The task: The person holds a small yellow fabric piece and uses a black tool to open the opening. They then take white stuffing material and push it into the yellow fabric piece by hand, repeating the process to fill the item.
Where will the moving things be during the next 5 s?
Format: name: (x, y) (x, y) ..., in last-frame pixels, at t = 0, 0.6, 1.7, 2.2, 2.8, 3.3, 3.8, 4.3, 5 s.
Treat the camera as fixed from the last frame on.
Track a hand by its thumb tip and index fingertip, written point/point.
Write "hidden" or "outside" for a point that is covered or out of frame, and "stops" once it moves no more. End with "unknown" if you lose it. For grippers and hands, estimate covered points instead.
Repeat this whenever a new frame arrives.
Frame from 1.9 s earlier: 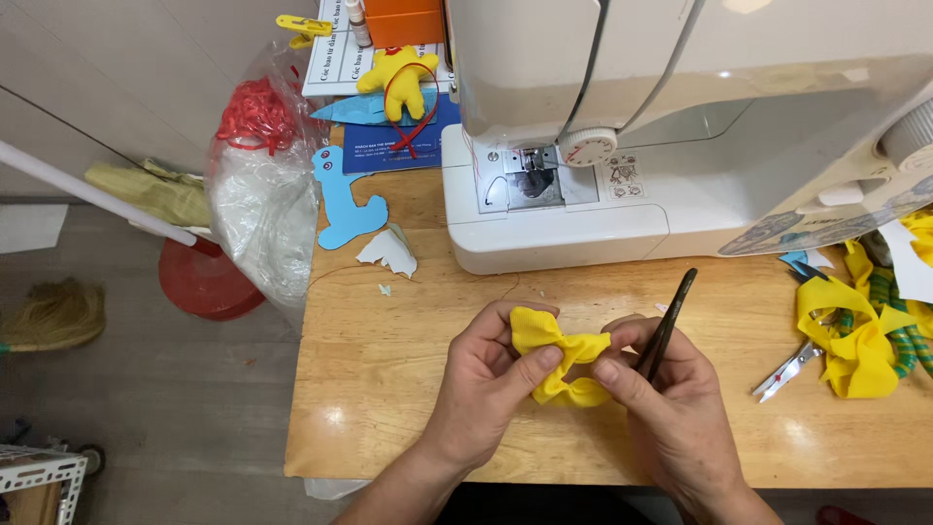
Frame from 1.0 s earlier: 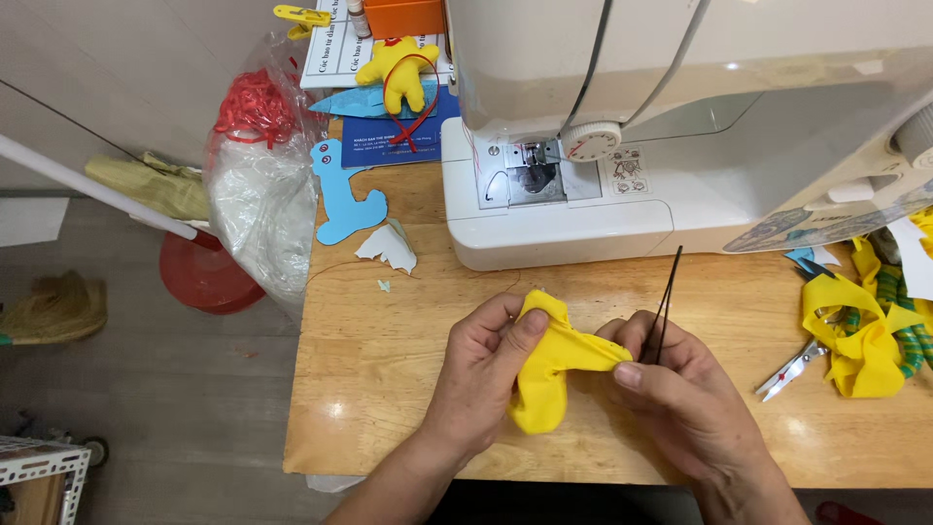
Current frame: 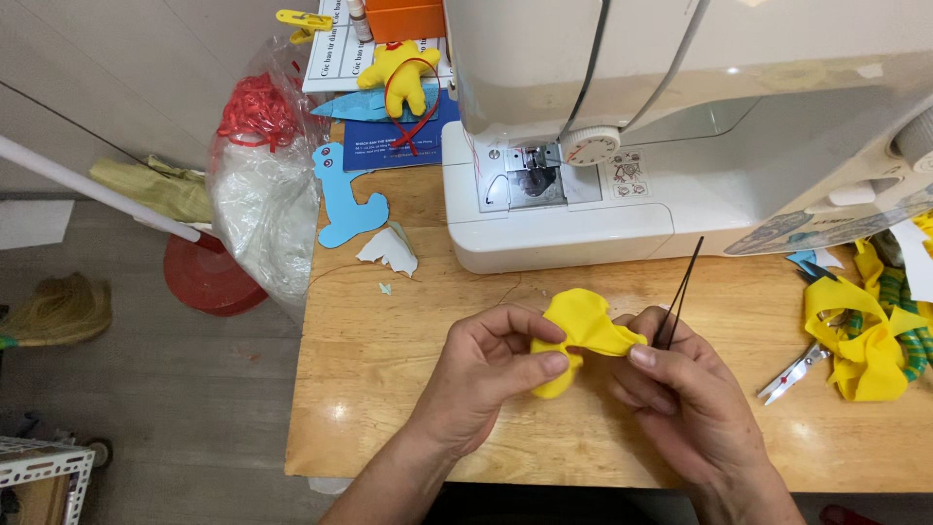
yellow fabric toy shell: (582, 332) (587, 343) (557, 361) (519, 358) (522, 346) (528, 340) (529, 342) (543, 356) (552, 361)
black tweezers: (681, 295) (696, 286) (681, 313) (645, 331) (629, 365) (611, 362) (609, 359) (608, 377) (609, 382)
left hand: (564, 362)/(557, 339) (554, 380)/(571, 338) (576, 379)/(538, 372) (532, 340)/(535, 327) (542, 344)/(547, 340) (558, 351)/(553, 340) (567, 348)/(566, 343) (575, 357)/(571, 356) (579, 361)/(570, 369)
right hand: (633, 356)/(646, 351) (658, 350)/(659, 345) (609, 376)/(633, 369) (676, 359)/(641, 344) (660, 385)/(627, 355) (628, 382)/(607, 370) (623, 378)/(602, 355) (635, 383)/(600, 373) (625, 383)/(613, 383)

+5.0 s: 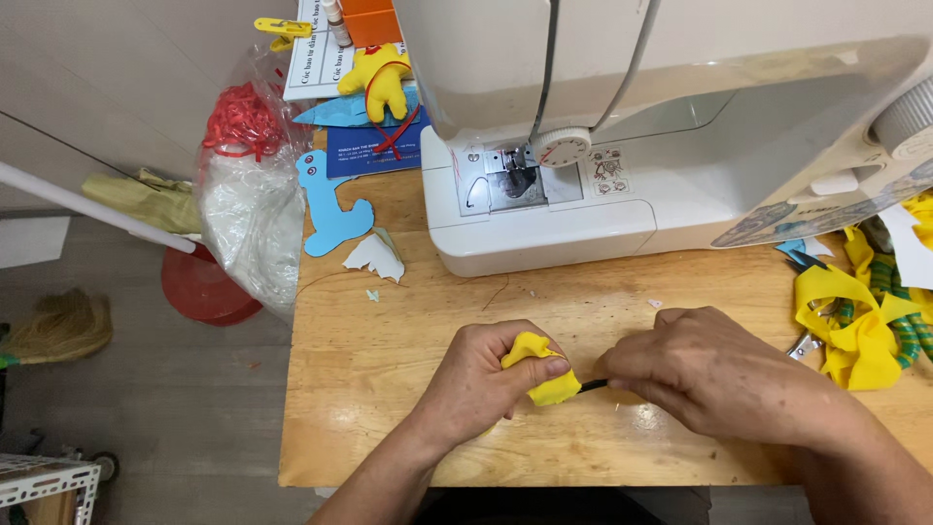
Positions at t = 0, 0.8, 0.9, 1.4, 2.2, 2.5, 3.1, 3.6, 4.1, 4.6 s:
yellow fabric toy shell: (541, 365) (534, 364) (534, 366) (519, 354) (517, 356) (531, 336) (534, 317) (536, 315) (543, 315) (545, 309)
black tweezers: (595, 385) (594, 381) (594, 380) (641, 356) (702, 367) stops
left hand: (567, 364)/(559, 371) (554, 388)/(556, 363) (553, 389)/(561, 359) (543, 355)/(543, 337) (524, 337)/(531, 324) (486, 332)/(466, 305) (531, 355)/(536, 352) (531, 349)/(533, 355) (525, 349)/(531, 351) (534, 345)/(537, 346)
right hand: (614, 384)/(604, 384) (611, 378)/(623, 387) (620, 372)/(629, 386) (628, 360)/(612, 316) (578, 371)/(579, 370) (575, 350)/(562, 343) (547, 364)/(552, 350) (559, 352)/(576, 358) (561, 344)/(566, 330) (560, 353)/(578, 336)

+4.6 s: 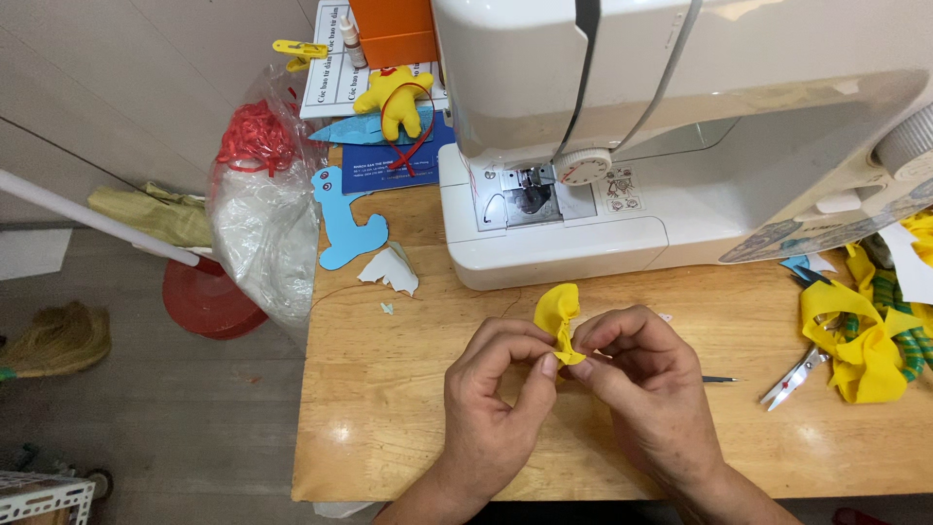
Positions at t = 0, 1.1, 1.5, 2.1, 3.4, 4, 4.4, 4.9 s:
yellow fabric toy shell: (560, 322) (552, 337) (529, 359) (543, 349) (543, 357) (551, 336) (575, 318) (569, 315)
white stuffing clump: hidden hidden hidden hidden hidden (358, 355) (578, 390) (567, 378)
left hand: (551, 357)/(554, 358) (550, 367)/(554, 368) (247, 303)/(249, 295) (324, 268)/(324, 275) (328, 215)/(321, 217) (340, 363)/(355, 335) (576, 385)/(554, 354) (555, 367)/(534, 359)
right hand: (574, 366)/(591, 349) (572, 348)/(572, 346) (564, 359)/(565, 341) (574, 341)/(578, 327) (574, 345)/(577, 333) (584, 340)/(594, 322) (581, 372)/(606, 354) (580, 370)/(608, 361)

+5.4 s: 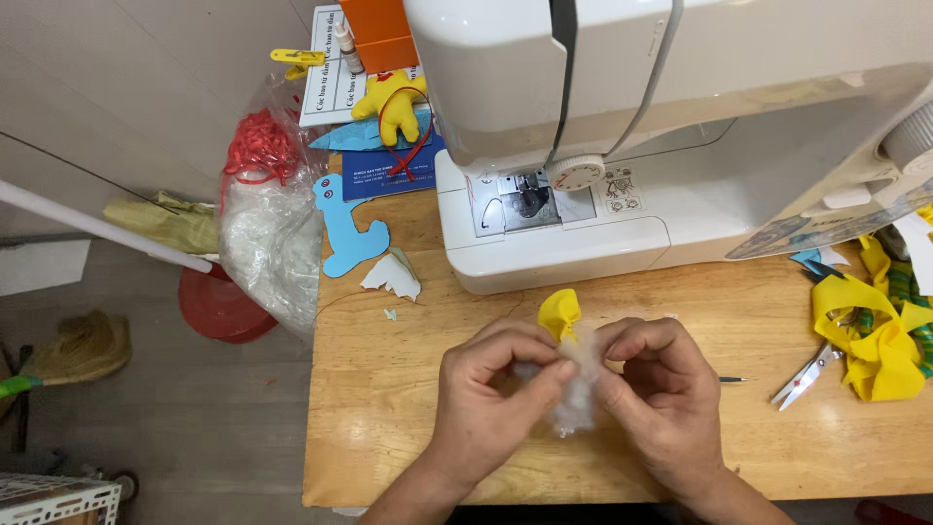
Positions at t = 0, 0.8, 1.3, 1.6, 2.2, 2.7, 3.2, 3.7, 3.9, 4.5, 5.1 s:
yellow fabric toy shell: (560, 314) (574, 317) (571, 314) (579, 317) (599, 297) (554, 293) (597, 250) (571, 272) (584, 253) (578, 272) (569, 283)
white stuffing clump: (573, 385) (545, 390) (569, 401) (561, 391) (573, 353) (531, 331) (565, 301) (545, 312) (585, 304) (573, 317) (552, 315)
left hand: (572, 366)/(560, 369) (555, 365)/(534, 339) (566, 377)/(551, 353) (549, 361)/(533, 351) (563, 354)/(579, 348) (549, 303)/(532, 288) (576, 334)/(565, 265) (545, 323)/(521, 289) (565, 344)/(578, 309) (549, 337)/(555, 325) (537, 320)/(551, 312)
right hand: (596, 375)/(622, 362) (580, 370)/(560, 362) (590, 374)/(581, 366) (590, 380)/(594, 373) (597, 360)/(614, 352) (563, 349)/(572, 363) (598, 298)/(627, 288) (577, 336)/(600, 330) (605, 314)/(630, 304) (592, 324)/(615, 312) (590, 335)/(620, 321)

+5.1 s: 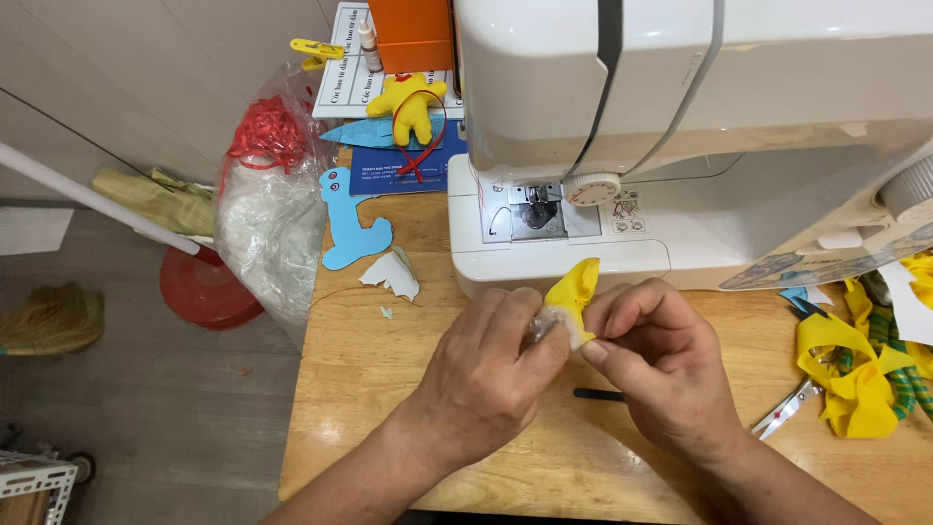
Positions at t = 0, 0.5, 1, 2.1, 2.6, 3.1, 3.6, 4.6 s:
yellow fabric toy shell: (573, 296) (566, 297) (562, 308) (559, 319) (562, 324) (551, 324) (548, 340) (528, 358)
white stuffing clump: (554, 327) (566, 342) (542, 332) hidden hidden hidden hidden hidden
left hand: (540, 330)/(554, 323) (542, 343)/(566, 295) (542, 364)/(539, 350) (526, 347)/(536, 351) (553, 356)/(560, 357) (528, 338)/(528, 372) (528, 356)/(516, 392) (333, 228)/(358, 225)
right hand: (589, 349)/(620, 338) (585, 352)/(607, 338) (577, 356)/(604, 344) (577, 359)/(605, 348) (585, 361)/(608, 344) (567, 366)/(594, 354) (562, 366)/(589, 356) (576, 336)/(599, 324)

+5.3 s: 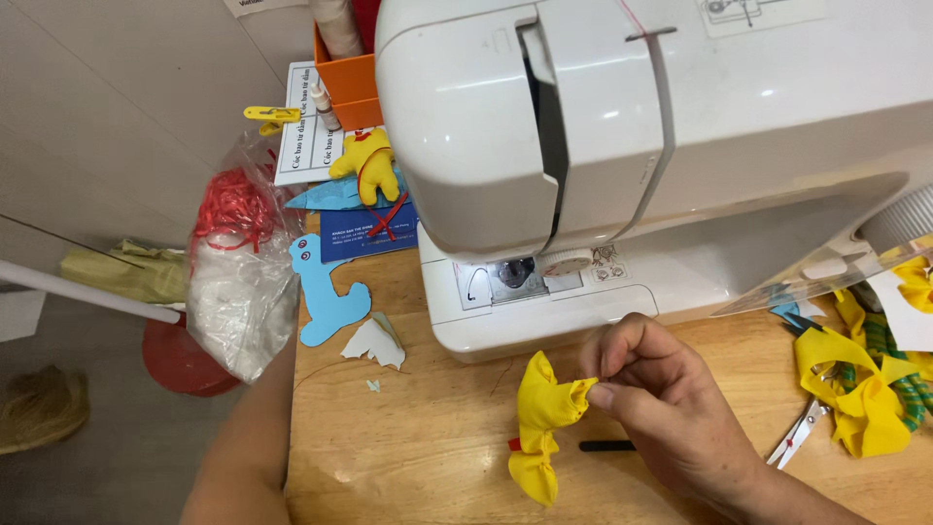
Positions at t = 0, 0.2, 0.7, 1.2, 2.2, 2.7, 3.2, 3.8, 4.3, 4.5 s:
yellow fabric toy shell: (542, 420) (549, 413) (551, 425) (549, 434) (549, 438) (553, 440) (573, 448) (550, 366) (560, 360) (574, 351)
white stuffing clump: hidden hidden hidden hidden (248, 285) (135, 292) (487, 488) (565, 470) (549, 452) (565, 459)
left hand: (316, 303)/(319, 308) (317, 290)/(317, 298) (274, 293)/(276, 282) (263, 299)/(265, 271) (279, 286)/(267, 271) (122, 296)/(105, 260) (466, 479)/(456, 408) (553, 451)/(551, 429) (559, 426)/(539, 438) (534, 435)/(557, 421)
right hand: (593, 395)/(617, 379) (598, 389)/(625, 377) (598, 399)/(624, 383) (597, 406)/(620, 391) (596, 403)/(620, 387) (599, 403)/(622, 385) (605, 407)/(636, 393) (594, 445)/(607, 436) (581, 437)/(576, 441) (599, 426)/(576, 426)

